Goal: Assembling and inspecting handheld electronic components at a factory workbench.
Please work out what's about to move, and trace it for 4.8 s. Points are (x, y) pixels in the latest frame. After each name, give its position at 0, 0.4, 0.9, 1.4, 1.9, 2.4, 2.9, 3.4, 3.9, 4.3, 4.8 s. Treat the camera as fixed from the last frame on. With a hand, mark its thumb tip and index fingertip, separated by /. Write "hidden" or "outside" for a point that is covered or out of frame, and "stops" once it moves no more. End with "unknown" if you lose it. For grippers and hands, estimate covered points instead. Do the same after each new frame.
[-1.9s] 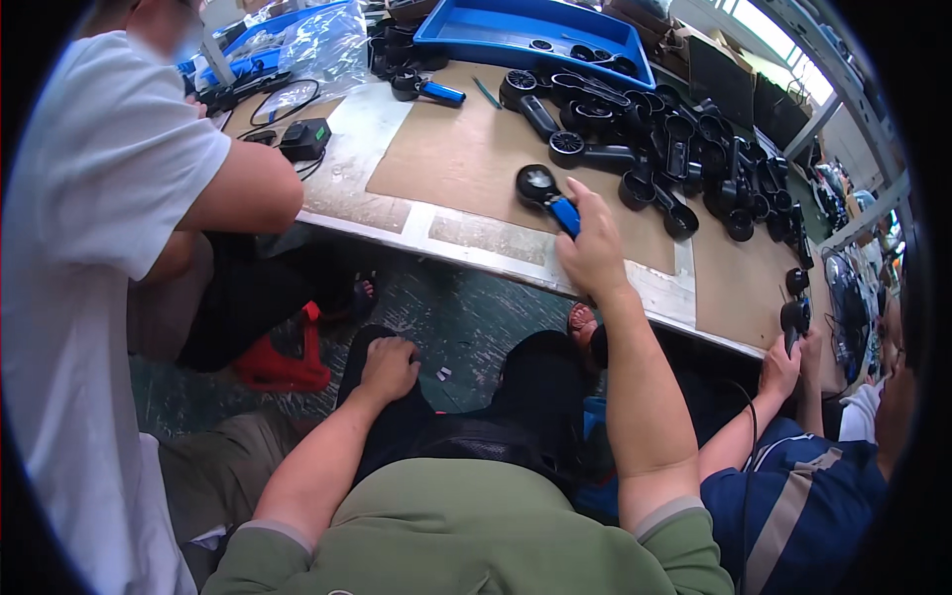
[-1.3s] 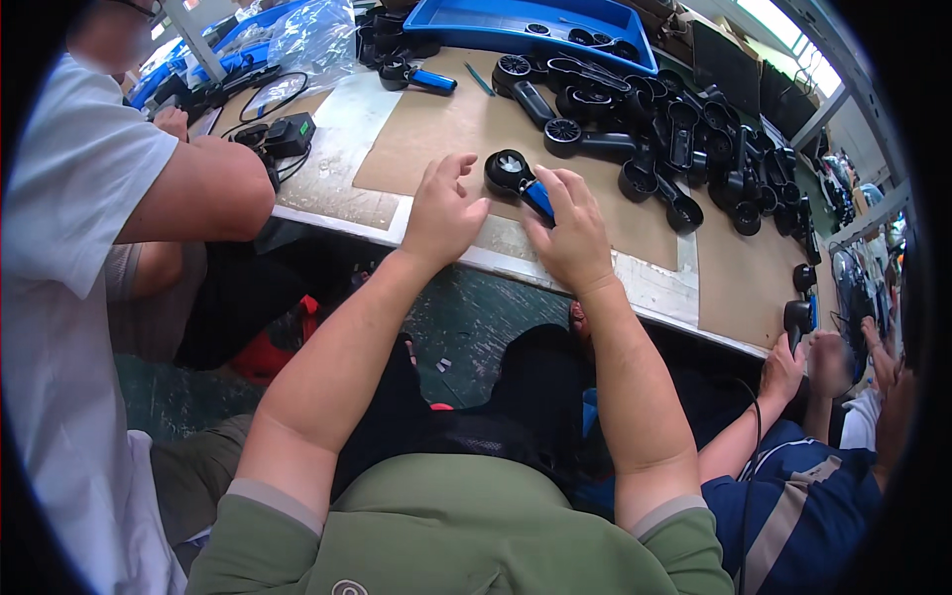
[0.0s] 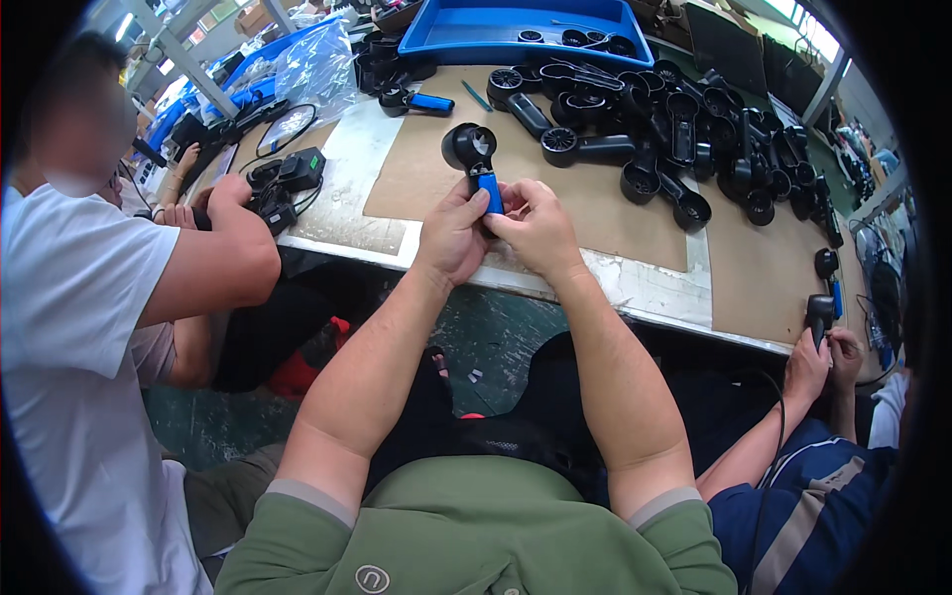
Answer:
black handheld fan housing: (478, 167) (485, 168) (483, 177) (480, 175) (480, 173) (481, 176) (510, 182) (511, 181) (508, 176) (506, 178) (501, 179)
blue cylindrical battery: (489, 195) (493, 197) (486, 203) (485, 201) (488, 209) (490, 214) (517, 204) (519, 204) (517, 203) (516, 211) (531, 207)
left hand: (483, 191)/(498, 178) (489, 198)/(499, 181) (478, 191)/(495, 184) (471, 182)/(499, 177) (481, 198)/(493, 179) (492, 201)/(492, 179) (516, 224)/(514, 175) (516, 231)/(522, 175) (519, 227)/(522, 178) (514, 228)/(520, 179) (516, 222)/(513, 177)
right hand: (495, 218)/(502, 210) (494, 220)/(501, 211) (501, 213)/(510, 208) (502, 211)/(511, 199) (488, 230)/(500, 206) (497, 218)/(503, 200) (495, 206)/(503, 191) (499, 208)/(508, 187) (517, 208)/(519, 196) stops

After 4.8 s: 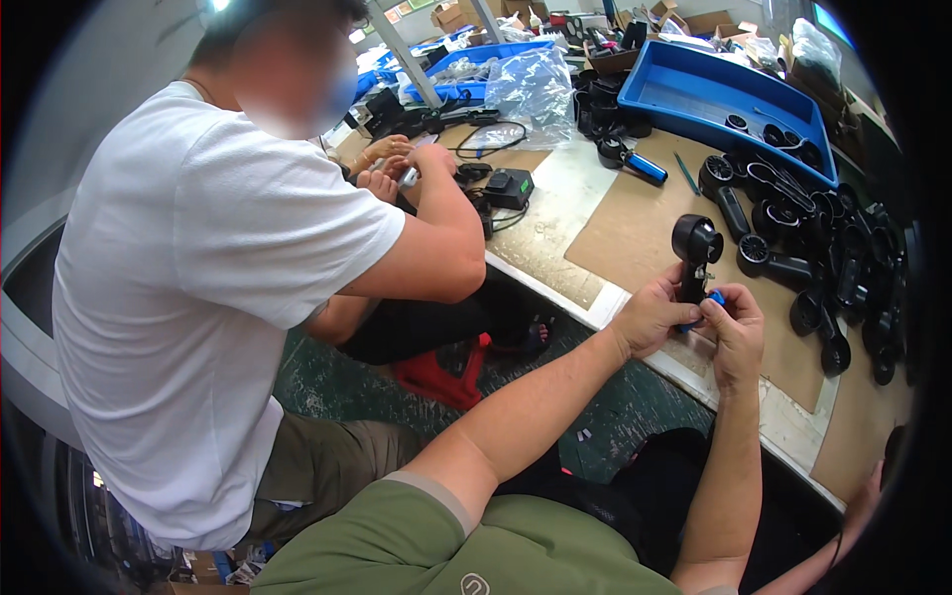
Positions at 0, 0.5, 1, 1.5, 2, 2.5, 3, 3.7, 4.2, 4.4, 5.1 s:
black handheld fan housing: (693, 266) (685, 261) (683, 266) (675, 262) (676, 262) (680, 264) (682, 262) (688, 268) (691, 266) (691, 267) (657, 249)
blue cylindrical battery: (711, 303) (703, 306) (713, 305) (714, 308) (707, 319) (710, 319) (711, 330) (713, 334) (713, 331) (719, 330) (693, 303)
left hand: (695, 312)/(704, 268) (686, 304)/(699, 268) (676, 299)/(694, 276) (668, 290)/(684, 273) (670, 292)/(685, 271) (672, 294)/(685, 271) (678, 294)/(690, 269) (680, 303)/(696, 277) (692, 296)/(699, 279) (690, 297)/(700, 280) (659, 274)/(664, 266)
right hand: (703, 303)/(709, 290) (714, 292)/(713, 287) (726, 276)/(717, 275) (724, 279)/(712, 273) (703, 298)/(706, 280) (700, 310)/(693, 287) (697, 301)/(695, 290) (694, 303)/(695, 300) (696, 300)/(697, 299) (704, 297)/(704, 297) (694, 280)/(699, 260)

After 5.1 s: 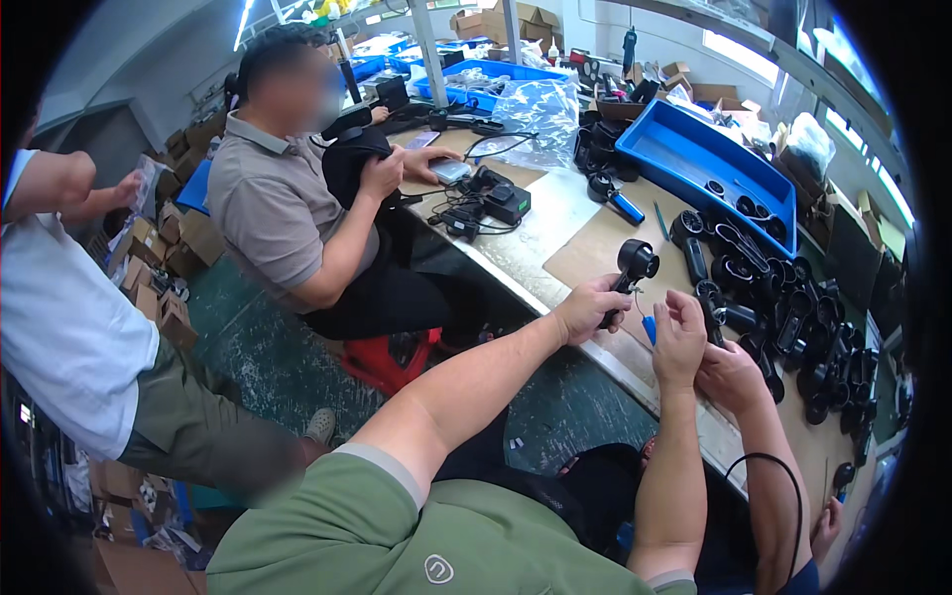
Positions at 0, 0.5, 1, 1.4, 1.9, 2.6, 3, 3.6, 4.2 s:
black handheld fan housing: (628, 278) (607, 263) (602, 265) (607, 268) (613, 259) (615, 266) (610, 265) stops
blue cylindrical battery: (652, 329) (630, 316) (625, 315) (625, 316) (628, 313) (630, 315) (629, 315) (616, 304) (624, 312)
left hand: (626, 299)/(631, 294) (605, 288)/(610, 285) (603, 287)/(609, 284) (606, 289)/(611, 286) (611, 291)/(616, 287) (611, 290)/(615, 289) (605, 283)/(610, 282) (594, 282)/(604, 281) (602, 288)/(608, 289)
right hand: (655, 310)/(662, 294) (728, 213)/(692, 189) (696, 95)/(644, 107) (715, 97)/(665, 103) (517, 224)/(514, 222) (750, 86)/(717, 66) (729, 182)/(683, 203) (663, 302)/(641, 298) (663, 323)/(653, 322)

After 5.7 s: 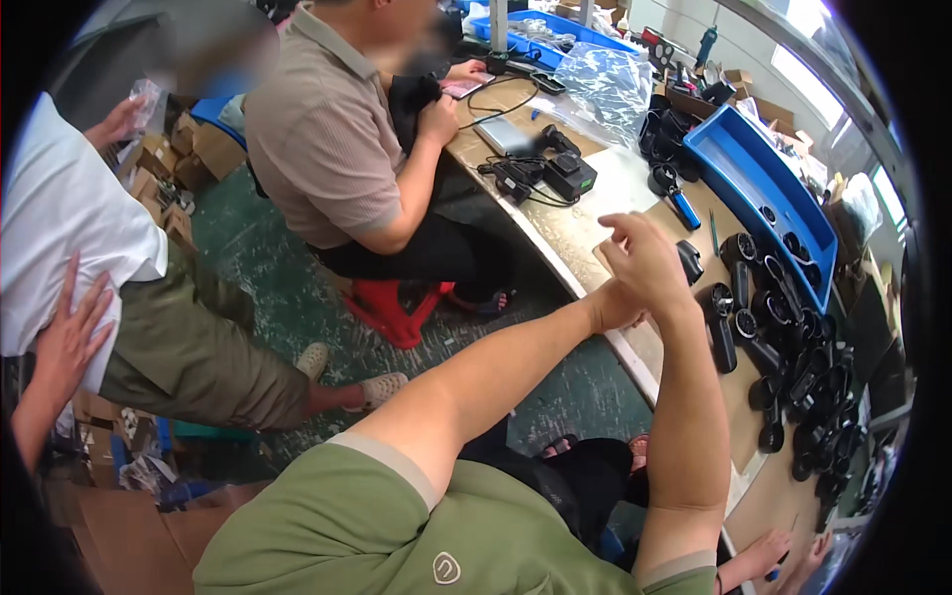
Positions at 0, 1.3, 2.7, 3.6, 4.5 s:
black handheld fan housing: (686, 265) (701, 296) (652, 260) (642, 256) (643, 253)
left hand: (657, 291)/(664, 292) (686, 323)/(694, 321) (641, 268)/(661, 270) (635, 247)/(660, 254) (635, 245)/(656, 244)
right hand: (609, 246)/(608, 226) (600, 186)/(577, 149) (672, 314)/(673, 303) (649, 280)/(649, 270) (636, 288)/(637, 267)

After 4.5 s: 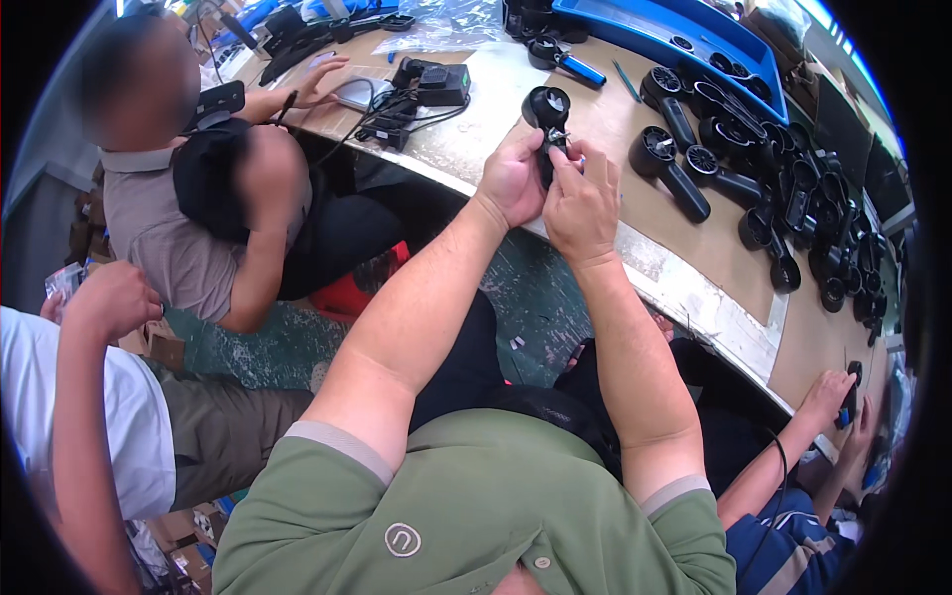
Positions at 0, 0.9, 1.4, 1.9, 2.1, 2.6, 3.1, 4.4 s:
black handheld fan housing: (549, 134) (548, 133) (549, 133) (555, 139) (556, 144) (599, 165) (644, 193) (636, 182)
left hand: (536, 130)/(560, 118) (546, 138)/(567, 128) (553, 145)/(571, 140) (550, 160)/(566, 148) (547, 164)/(564, 150) (592, 174)/(618, 168) (626, 181)/(659, 198) (615, 160)/(654, 189)
right hand: (558, 172)/(548, 151) (551, 177)/(546, 157) (555, 180)/(548, 161) (569, 182)/(558, 166) (572, 183)/(558, 168) (626, 209)/(623, 176) (692, 249)/(698, 216) (671, 244)/(675, 223)

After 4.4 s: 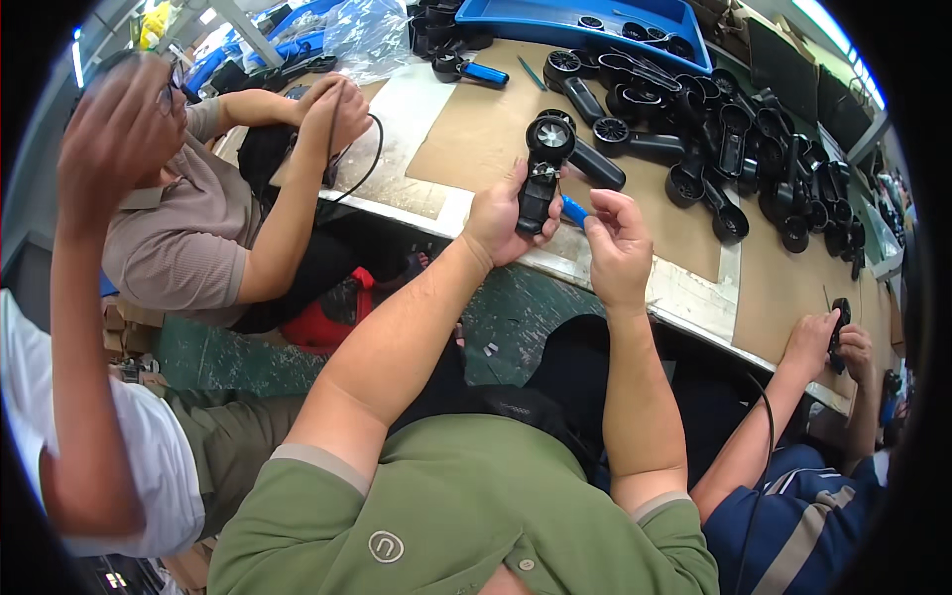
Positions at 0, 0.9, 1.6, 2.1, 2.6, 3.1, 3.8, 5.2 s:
black handheld fan housing: (543, 170) (547, 170) (530, 170) (529, 175) (522, 174) (525, 175) (522, 181) (487, 165)
blue cylindrical battery: (574, 213) (572, 213) (560, 210) (553, 210) hidden hidden hidden (528, 210)
left hand: (516, 154)/(563, 172) (521, 155)/(554, 182) (508, 155)/(537, 172) (509, 158)/(538, 175) (500, 158)/(531, 173) (507, 159)/(537, 176) (503, 164)/(531, 178) (492, 178)/(507, 172)
right hand: (590, 222)/(589, 200) (574, 171)/(572, 167) (551, 171)/(550, 158) (551, 174)/(546, 169) (543, 170)/(536, 167) (546, 172)/(538, 168) (540, 175)/(531, 172) (509, 207)/(508, 174)

